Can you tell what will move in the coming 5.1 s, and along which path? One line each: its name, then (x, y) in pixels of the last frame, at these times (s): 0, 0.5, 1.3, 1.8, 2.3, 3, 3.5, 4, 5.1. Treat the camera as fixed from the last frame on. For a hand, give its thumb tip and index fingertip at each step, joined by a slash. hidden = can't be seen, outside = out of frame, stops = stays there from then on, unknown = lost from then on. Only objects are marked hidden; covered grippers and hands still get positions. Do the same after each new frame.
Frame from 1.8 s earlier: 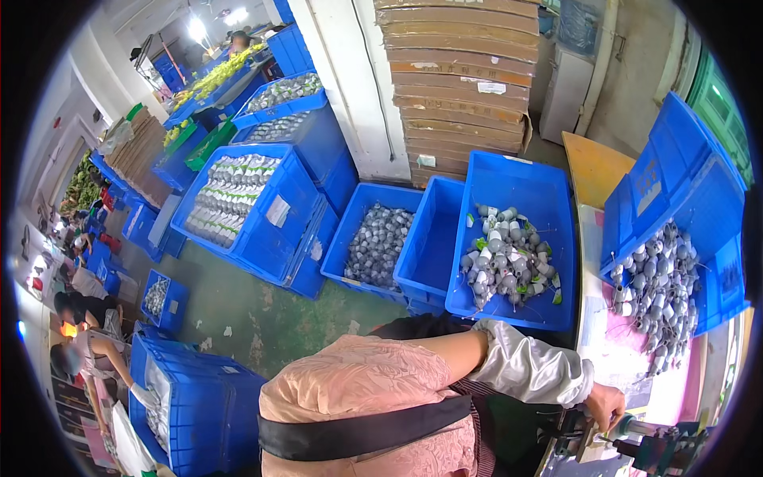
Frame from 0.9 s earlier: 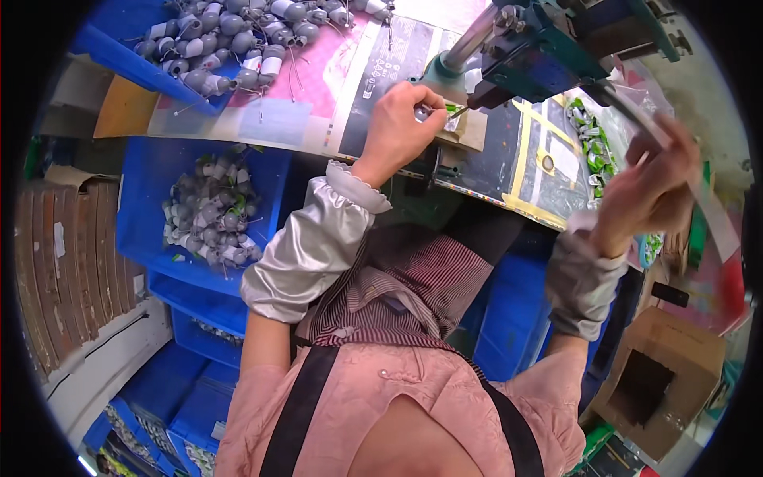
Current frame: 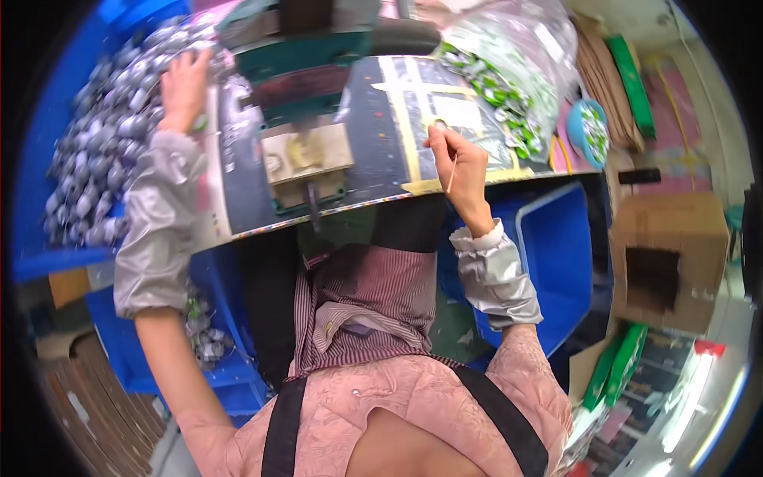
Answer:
thin wooden stick: (452, 174) (423, 187) (363, 216) (492, 126) (476, 112) (347, 120) hidden hidden hidden
gray and white toy body with string: (220, 152) (191, 149) stops
gray and white toy body with string: hidden (127, 37) (268, 200) (268, 188) hidden hidden (282, 177) (290, 163) (289, 165)
left hand: (197, 78)/(207, 59) (137, 30)/(122, 41) (272, 146)/(275, 150) (292, 158)/(292, 156) (322, 193)/(315, 189) (331, 202)/(329, 195) (304, 160)/(298, 160) (311, 145)/(301, 146) (304, 153)/(297, 150)
right hand: (435, 131)/(433, 143) (508, 127)/(503, 110) (333, 168)/(324, 152) (479, 108)/(466, 123) (466, 95)/(450, 112) (331, 117)/(333, 138) (450, 17)/(435, 40) unknown

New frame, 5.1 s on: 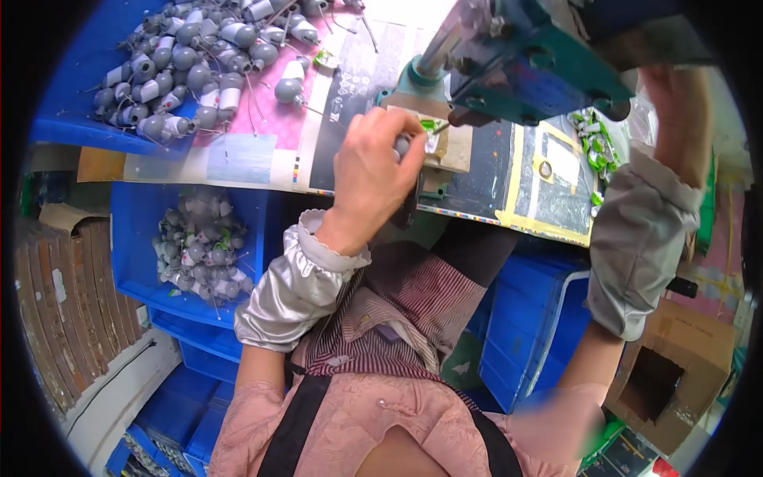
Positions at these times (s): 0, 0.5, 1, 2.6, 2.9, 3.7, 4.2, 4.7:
thin wooden stick: hidden hidden (579, 240) (577, 171) (580, 185) (493, 134) (476, 119) hidden
gray and white toy body with string: (402, 145) (302, 76) (336, 121) stops
gray and white toy body with string: hidden hidden hidden (355, 189) (366, 190) hidden hidden (397, 147)
green and white plastic piece: (428, 134) (325, 65) (373, 92) stops
left hand: (418, 138)/(412, 133) (330, 93)/(319, 86) (320, 33)/(329, 22) (381, 140)/(380, 142) (401, 154)/(401, 151) (425, 200)/(430, 192) (427, 194)/(429, 186) (420, 140)/(411, 136)
right hand: (687, 57)/(666, 41) (561, 149)/(530, 162) (590, 213)/(593, 214) (571, 158)/(558, 163) (573, 161)/(560, 176) (469, 111)/(456, 130) (468, 98)/(453, 134) (686, 47)/(684, 47)

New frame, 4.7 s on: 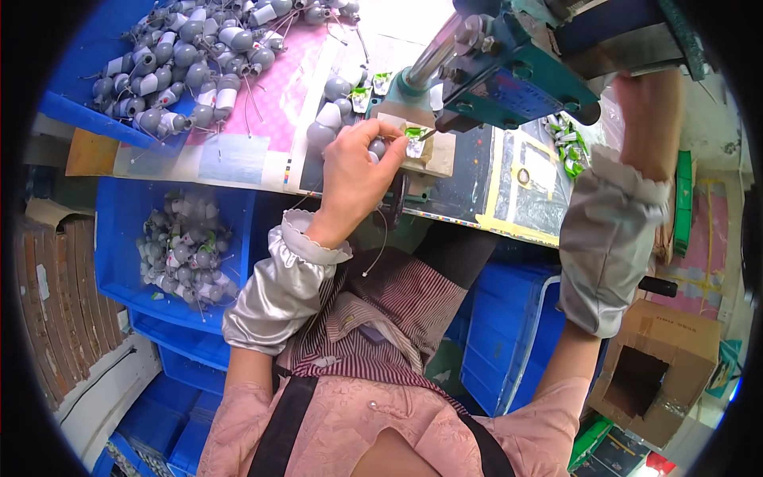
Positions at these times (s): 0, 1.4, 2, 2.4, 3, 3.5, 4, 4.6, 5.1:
thin wooden stick: hidden hidden hidden (531, 239) (559, 203) (515, 194) (424, 183) (554, 177) (512, 147)
gray and white toy body with string: (377, 149) (388, 149) (323, 124) (284, 111) stops
gray and white toy body with string: hidden hidden hidden hidden (235, 62) (345, 169) (349, 142) (353, 157) hidden
green and white plastic piece: (414, 141) (408, 136) (311, 90) stops
green and white plastic piece: hidden hidden hidden hidden hidden (556, 186) (405, 136) stops
left hand: (399, 142)/(390, 138) (404, 145)/(397, 139) (347, 7)/(345, 0) (428, 77)/(432, 65) (190, 46)/(251, 27) (376, 127)/(374, 124) (382, 134)/(378, 131) (388, 149)/(380, 144) (408, 196)/(409, 192)

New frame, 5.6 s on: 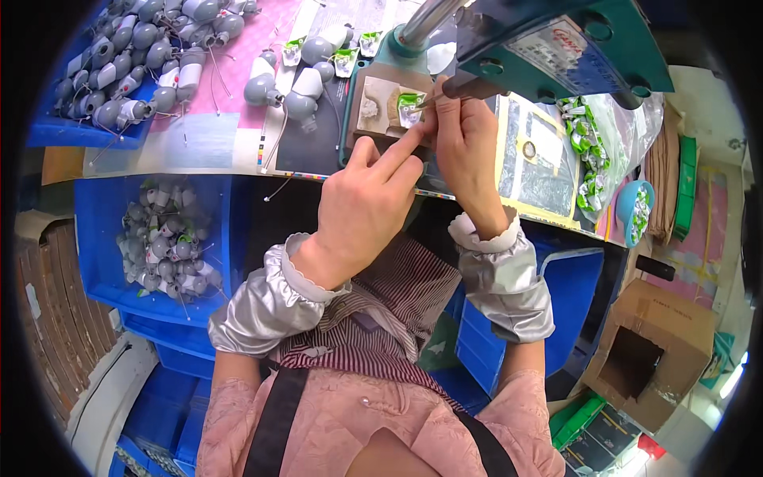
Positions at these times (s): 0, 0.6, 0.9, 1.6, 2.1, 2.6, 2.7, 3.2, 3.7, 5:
metal press lever with red knob: hidden hidden (679, 47) (616, 242) (674, 248) (588, 222) (585, 218) (673, 47) hidden hidden
thin wooden stick: (453, 99) hidden hidden (649, 265) (628, 256) (610, 249) (605, 246) (450, 179) (327, 147) (204, 223)
gray and white toy body with string: hidden (372, 118) (357, 105) (380, 114) (377, 110) (381, 114) (376, 114) (409, 139) hidden hidden
green and white plastic piece: (411, 109) (411, 109) (411, 109) (411, 109) (411, 109) (411, 109) (411, 109) (440, 159) hidden hidden
left hand: (402, 182)/(406, 173) (403, 115)/(392, 111) (368, 101)/(356, 99) (399, 110)/(390, 101) (402, 108)/(393, 99) (402, 109)/(393, 100) (400, 106)/(391, 98) (420, 132)/(415, 120) (335, 23)/(303, 21) (125, 285)/(130, 267)
right hand: (446, 85)/(432, 105) (610, 74)/(605, 49) (610, 69)/(604, 42) (584, 206)/(610, 181) (655, 192)/(654, 199) (539, 201)/(560, 184) (557, 213)/(568, 193) (666, 35)/(640, 28) (289, 136)/(305, 87) (180, 230)/(172, 213)

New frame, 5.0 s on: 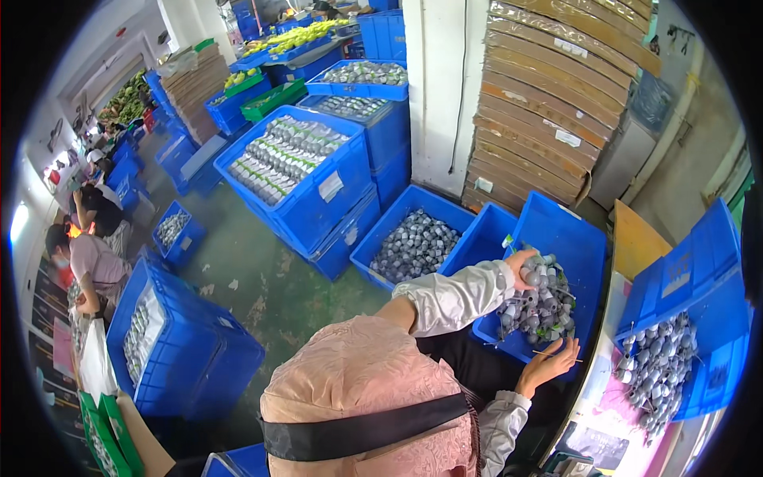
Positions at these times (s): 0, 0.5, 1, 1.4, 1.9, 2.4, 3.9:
thin wooden stick: (556, 355) (552, 385) (535, 442) outside outside hidden outside
gray and white toy body with string: hidden hidden hidden hidden hidden (607, 375) (557, 431)
left hand: (536, 249)/(538, 257) (537, 246)/(540, 252) (611, 368)/(621, 361) (613, 388)/(630, 374) (632, 370)/(630, 371) (623, 375)/(623, 390) (576, 462)/(575, 461)
right hand: (562, 339)/(571, 338) (560, 368)/(569, 366) (552, 425)/(559, 425) outside outside outside outside

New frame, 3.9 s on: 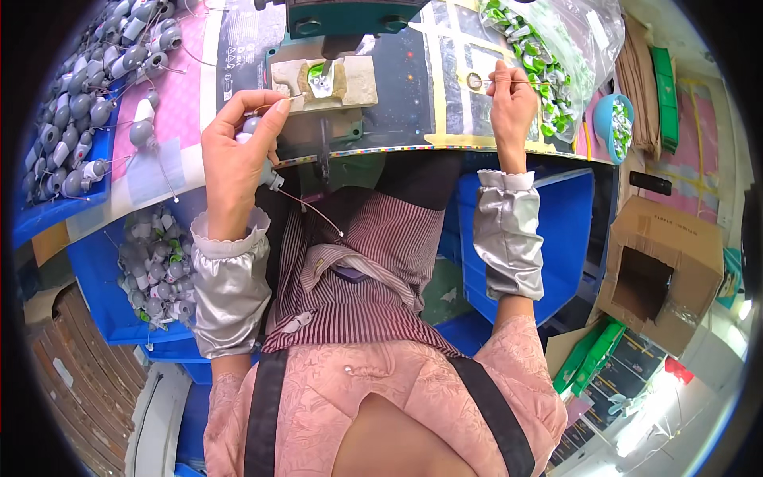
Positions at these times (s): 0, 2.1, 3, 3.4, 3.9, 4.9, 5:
thin wooden stick: (507, 81) (658, 137) hidden hidden hidden (492, 71) (498, 75)
gray and white toy body with string: (256, 149) (288, 100) (295, 97) (192, 106) (224, 95) stops
gray and white toy body with string: (143, 123) (143, 123) (143, 123) (143, 123) (173, 131) (250, 157) (249, 158)
green and white plastic piece: (321, 80) (321, 80) (333, 78) (206, 66) (238, 42) stops
left hand: (284, 104)/(284, 100) (317, 78)/(306, 74) (299, 90)/(292, 85) (223, 81)/(213, 75) (160, 105)/(145, 102) (263, 97)/(266, 96) (267, 99)/(270, 98)
right hand: (500, 63)/(491, 79) (577, 37)/(576, 45) unknown

